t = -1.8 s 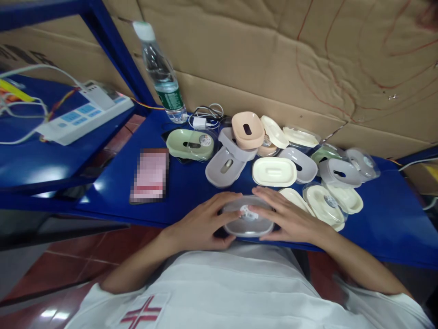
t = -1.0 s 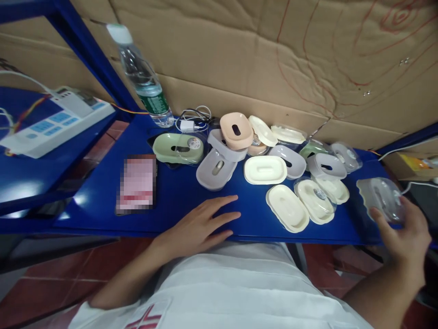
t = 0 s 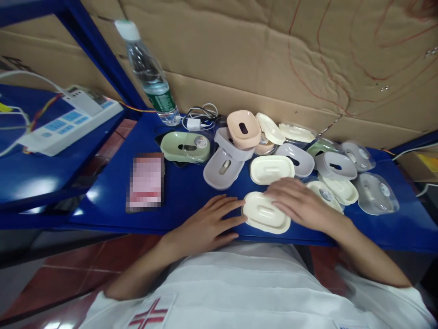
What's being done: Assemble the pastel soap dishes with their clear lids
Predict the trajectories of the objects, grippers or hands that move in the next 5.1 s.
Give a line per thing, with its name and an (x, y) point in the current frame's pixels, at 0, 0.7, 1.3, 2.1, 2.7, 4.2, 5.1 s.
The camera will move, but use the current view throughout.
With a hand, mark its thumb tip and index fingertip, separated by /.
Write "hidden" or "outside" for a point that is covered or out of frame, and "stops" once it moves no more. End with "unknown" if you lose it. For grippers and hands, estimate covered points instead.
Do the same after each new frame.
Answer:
cream soap dish tray: (266, 213) (249, 209) (252, 211) hidden hidden hidden hidden
grey slotted soap dish: (297, 159) (295, 155) (323, 140) (245, 202) (242, 197) (248, 206) (245, 211)
clear lid with sticker: hidden hidden hidden hidden hidden (260, 185) (246, 206)
left hand: (236, 233)/(247, 220) (238, 230)/(237, 220) (237, 228)/(238, 219) (233, 220)/(242, 205) (237, 221)/(244, 205) (232, 222)/(245, 204) (235, 228)/(241, 193)
right hand: (275, 205)/(262, 197) (295, 181)/(292, 159) (316, 168)/(316, 155) (257, 226)/(244, 218) (260, 218)/(248, 207) (288, 201)/(280, 200) (253, 229)/(237, 216)

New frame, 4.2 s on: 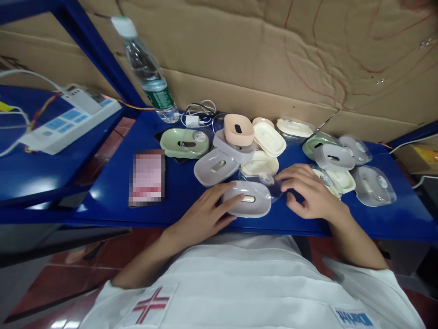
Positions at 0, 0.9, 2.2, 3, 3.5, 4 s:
grey slotted soap dish: (247, 198) (245, 206) (297, 167) (392, 181) (382, 174) (382, 177)
clear lid with sticker: (259, 179) (245, 200) (299, 162) (394, 177) (383, 171) (384, 174)
left hand: (232, 215)/(244, 197) (235, 221)/(240, 186) (233, 218)/(242, 189) (235, 221)/(244, 204) stops
right hand: (286, 194)/(278, 192) (252, 222)/(236, 210) (308, 180)/(304, 146) (388, 172)/(405, 168) (375, 171)/(385, 163) (378, 178)/(390, 165)

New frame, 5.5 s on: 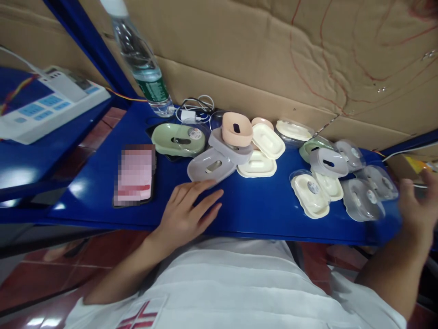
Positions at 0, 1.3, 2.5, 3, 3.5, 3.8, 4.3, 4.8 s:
cream soap dish tray: (257, 164) (266, 186) hidden hidden hidden hidden hidden hidden
grey slotted soap dish: (211, 167) (237, 194) (253, 203) (246, 198) (242, 200) stops
clear lid with sticker: (189, 138) (189, 138) (189, 138) (192, 141) (183, 149) (211, 180) (245, 196) (244, 196)
left hand: (215, 202)/(222, 192) (215, 217)/(224, 208) (243, 225)/(247, 219) (196, 173)/(208, 154) (195, 166)/(188, 154) (212, 193)/(206, 183) (234, 218)/(241, 205) (237, 219)/(245, 201)
right hand: (407, 174)/(426, 168) (266, 195)/(263, 185) (267, 219)/(258, 200) (260, 215)/(254, 197) (258, 217)/(250, 198) (258, 219)/(256, 186) (259, 216)/(251, 189) (261, 212)/(253, 187)

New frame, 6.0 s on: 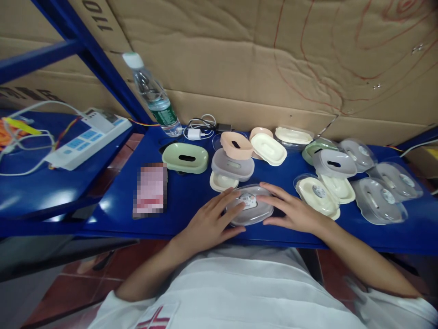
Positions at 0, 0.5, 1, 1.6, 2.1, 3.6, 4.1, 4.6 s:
left hand: (242, 228)/(247, 205) (242, 224)/(247, 204) (242, 223)/(247, 205) (222, 169)/(230, 165) (227, 171)/(228, 173) (233, 178)/(234, 176) (233, 179)/(235, 176) (234, 178)/(236, 173)

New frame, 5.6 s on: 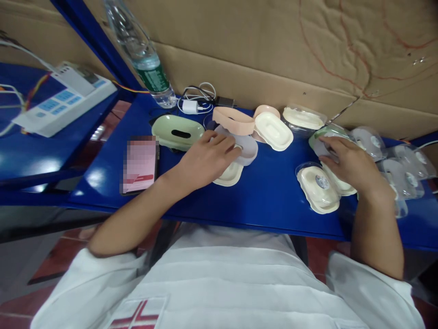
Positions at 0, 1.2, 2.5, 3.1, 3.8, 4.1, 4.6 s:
cream soap dish tray: (229, 174) (248, 193) hidden hidden hidden hidden hidden
grey slotted soap dish: (330, 146) (317, 144) (259, 177) (253, 182) stops
clear lid with sticker: (211, 122) (211, 122) (211, 122) (211, 122) (215, 128) (223, 131) (243, 129)
left hand: (230, 155)/(232, 156) (233, 210)/(242, 204) (249, 199)/(264, 167) (248, 204)/(265, 168) (214, 137)/(215, 134) (218, 136)/(219, 134) (224, 117)/(223, 125)
right hand: (320, 156)/(318, 137) (331, 148)/(323, 143) (264, 195)/(248, 189) (263, 200)/(251, 181) (263, 198)/(250, 181) (263, 198)/(251, 181) (264, 200)/(257, 174)

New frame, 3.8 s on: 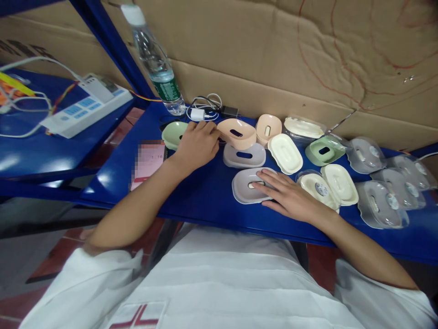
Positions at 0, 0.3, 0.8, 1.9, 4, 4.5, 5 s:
grey slotted soap dish: (255, 186) (255, 186) (256, 185) (256, 186) hidden hidden (433, 212)
clear lid with sticker: (220, 133) (227, 137) (246, 134) (257, 180) hidden hidden (435, 209)
grey slotted soap dish: (244, 155) (244, 155) (244, 155) (244, 155) (244, 155) (247, 156) (246, 166)
left hand: (218, 142)/(220, 139) (222, 141)/(223, 140) (230, 124)/(228, 131) (257, 193)/(261, 173) (251, 190)/(266, 179) (247, 183)/(257, 171) (243, 183)/(247, 175)
right hand: (264, 202)/(252, 185) (264, 202)/(253, 184) (265, 204)/(258, 178) (268, 201)/(258, 177) unknown

